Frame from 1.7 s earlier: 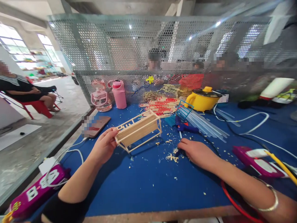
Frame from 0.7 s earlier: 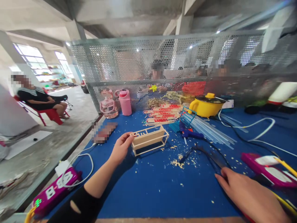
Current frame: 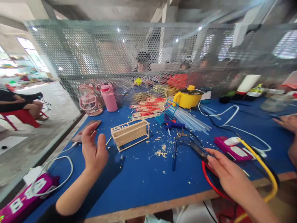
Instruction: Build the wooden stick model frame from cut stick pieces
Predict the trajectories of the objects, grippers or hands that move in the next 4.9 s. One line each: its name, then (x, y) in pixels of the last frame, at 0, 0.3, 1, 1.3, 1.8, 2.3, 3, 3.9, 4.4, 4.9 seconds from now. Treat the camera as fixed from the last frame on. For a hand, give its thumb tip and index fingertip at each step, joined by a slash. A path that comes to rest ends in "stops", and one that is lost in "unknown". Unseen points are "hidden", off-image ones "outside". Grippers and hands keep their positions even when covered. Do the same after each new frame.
blue-handled cutting pliers: (184, 141) (163, 146) (157, 146) (155, 145) (157, 147) (156, 142) (152, 158) (152, 162) (154, 148) (148, 148)
left hand: (106, 135)/(101, 127) (157, 159)/(157, 152) (141, 150)/(144, 158) (147, 158)/(143, 161) (148, 155)/(144, 167) (157, 165)/(164, 164) (136, 158)/(144, 186) (153, 161)/(145, 175) (141, 150)/(143, 154) (140, 150)/(141, 173)
right hand: (209, 156)/(203, 152) (192, 163)/(186, 156) (173, 152)/(171, 161) (171, 153)/(168, 162) (169, 161)/(162, 161) (180, 166)/(175, 147) (158, 161)/(161, 170) (145, 169)/(144, 187) (154, 159)/(153, 160) (157, 151)/(156, 153)

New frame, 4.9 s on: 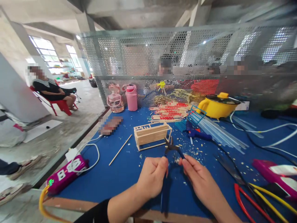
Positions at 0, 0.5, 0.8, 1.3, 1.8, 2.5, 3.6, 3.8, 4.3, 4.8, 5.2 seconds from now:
wooden stick model frame: (153, 136) (153, 136) (153, 136) (153, 136) (153, 136) (153, 136) (153, 136) (153, 136) (153, 142) (158, 143) (158, 130)
blue-handled cutting pliers: (171, 154) (170, 154) (179, 147) (180, 153) (182, 158) (207, 161) (220, 170) (194, 157) (183, 169) stops
left hand: (166, 154)/(163, 177) (172, 159)/(161, 176) (182, 179)/(170, 194) (174, 156)/(178, 158) (180, 165)/(179, 176) (158, 165)/(155, 170) (133, 128)/(128, 121) (144, 140)/(134, 121) (140, 155)/(131, 137) (144, 152)/(138, 125) (148, 136)/(138, 113)
right hand: (181, 159)/(177, 160) (176, 164)/(174, 172) (180, 154)/(174, 160) (180, 157)/(175, 157) (180, 162)/(173, 156) (222, 167)/(211, 164) (222, 171)/(221, 167) (183, 158)/(189, 163) (187, 143)/(185, 133) (172, 142)/(171, 135) (176, 132)/(177, 132)

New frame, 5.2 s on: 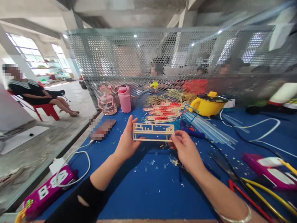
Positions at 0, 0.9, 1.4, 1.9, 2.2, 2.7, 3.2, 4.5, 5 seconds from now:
wooden stick model frame: (153, 132) (154, 137) (153, 135) (155, 141) (155, 140) (154, 140) (155, 144) (157, 146) (153, 140)
blue-handled cutting pliers: (181, 172) (181, 172) (181, 172) (181, 172) (187, 155) (203, 162) hidden (199, 157) (199, 157)
left hand: (143, 139)/(131, 115) (141, 141)/(137, 126) (142, 138)/(140, 134) (143, 144)/(142, 135) (143, 144)/(142, 135) (143, 144)/(141, 135) (145, 150)/(140, 143) (144, 150)/(142, 142) (142, 146)/(142, 137)
right hand: (172, 133)/(173, 133) (181, 138)/(182, 136) (195, 169)/(195, 171) (202, 164)/(200, 158) (202, 158)/(196, 152) (227, 170)/(217, 163) (170, 143)/(164, 137) (158, 134)/(156, 124) (171, 145)/(162, 129)

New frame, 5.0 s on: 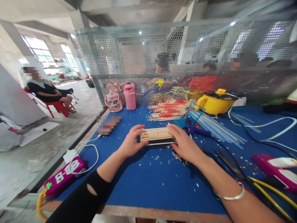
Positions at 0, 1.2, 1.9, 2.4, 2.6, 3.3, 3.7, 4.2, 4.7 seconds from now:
wooden stick model frame: (158, 137) (157, 129) (153, 129) stops
blue-handled cutting pliers: (207, 154) (207, 154) (204, 156) (223, 160) (233, 163) (226, 167) (234, 169) (231, 168) (240, 171)
pile of small cut stick pieces: (179, 157) (179, 157) (179, 157) (179, 157) (187, 157) (195, 158) (200, 159) hidden hidden
left hand: (147, 142)/(147, 133) (148, 132)/(146, 125) (146, 137)/(145, 131) (161, 149)/(161, 139) (192, 169)/(183, 150) (211, 162)/(207, 154) (202, 163)/(200, 161) (191, 154)/(187, 156) (202, 150)/(201, 153)
right hand: (176, 143)/(167, 127) (176, 134)/(178, 127) (217, 162)/(211, 155) unknown

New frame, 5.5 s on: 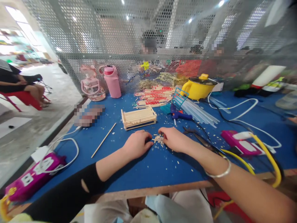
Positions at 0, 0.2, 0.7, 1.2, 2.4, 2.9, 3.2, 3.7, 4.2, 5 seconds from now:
wooden stick model frame: (139, 118) (139, 118) (139, 118) (139, 118) (139, 118) (141, 117) (141, 117) (148, 130) (148, 128) (144, 129)
small wooden cross piece: hidden hidden hidden (157, 134) hidden (138, 137) stops
left hand: (153, 143)/(152, 140) (149, 140)/(150, 139) (139, 127)/(141, 125) (157, 134)/(157, 136) (154, 140)/(153, 137) (131, 129)/(131, 115) (132, 126)/(129, 124) (131, 133)/(134, 117) (128, 124)/(126, 110) (134, 132)/(129, 113)
right hand: (166, 138)/(159, 135) (162, 138)/(158, 137) (162, 132)/(160, 133) (160, 130)/(159, 130) (223, 127)/(224, 127) unknown

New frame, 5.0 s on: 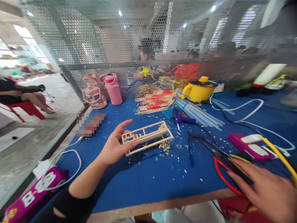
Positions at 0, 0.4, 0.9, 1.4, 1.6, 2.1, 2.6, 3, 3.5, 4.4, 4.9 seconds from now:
wooden stick model frame: (147, 138) (147, 138) (148, 140) (151, 141) (154, 143) (148, 129) (140, 134) (142, 138) (137, 126) (140, 124) (139, 125)
blue-handled cutting pliers: (197, 141) (198, 141) (194, 141) (189, 135) stops
left hand: (138, 142)/(132, 121) (137, 141)/(131, 123) (139, 143)/(133, 123) (140, 147)/(135, 124) (141, 151)/(138, 124) (124, 129)/(117, 120) (136, 125)/(133, 129) (138, 130)/(135, 134) (141, 130)/(141, 129) (132, 129)/(132, 130) (134, 153)/(136, 152)
right hand: (231, 169)/(228, 163) (227, 168)/(224, 161) (213, 159)/(211, 153) (194, 146)/(198, 136) (171, 142)/(175, 117) (158, 121)/(156, 124) (145, 130)/(143, 129) (138, 129)/(139, 132) (138, 123)/(133, 120) (152, 117)/(148, 117) (153, 125)/(149, 125)

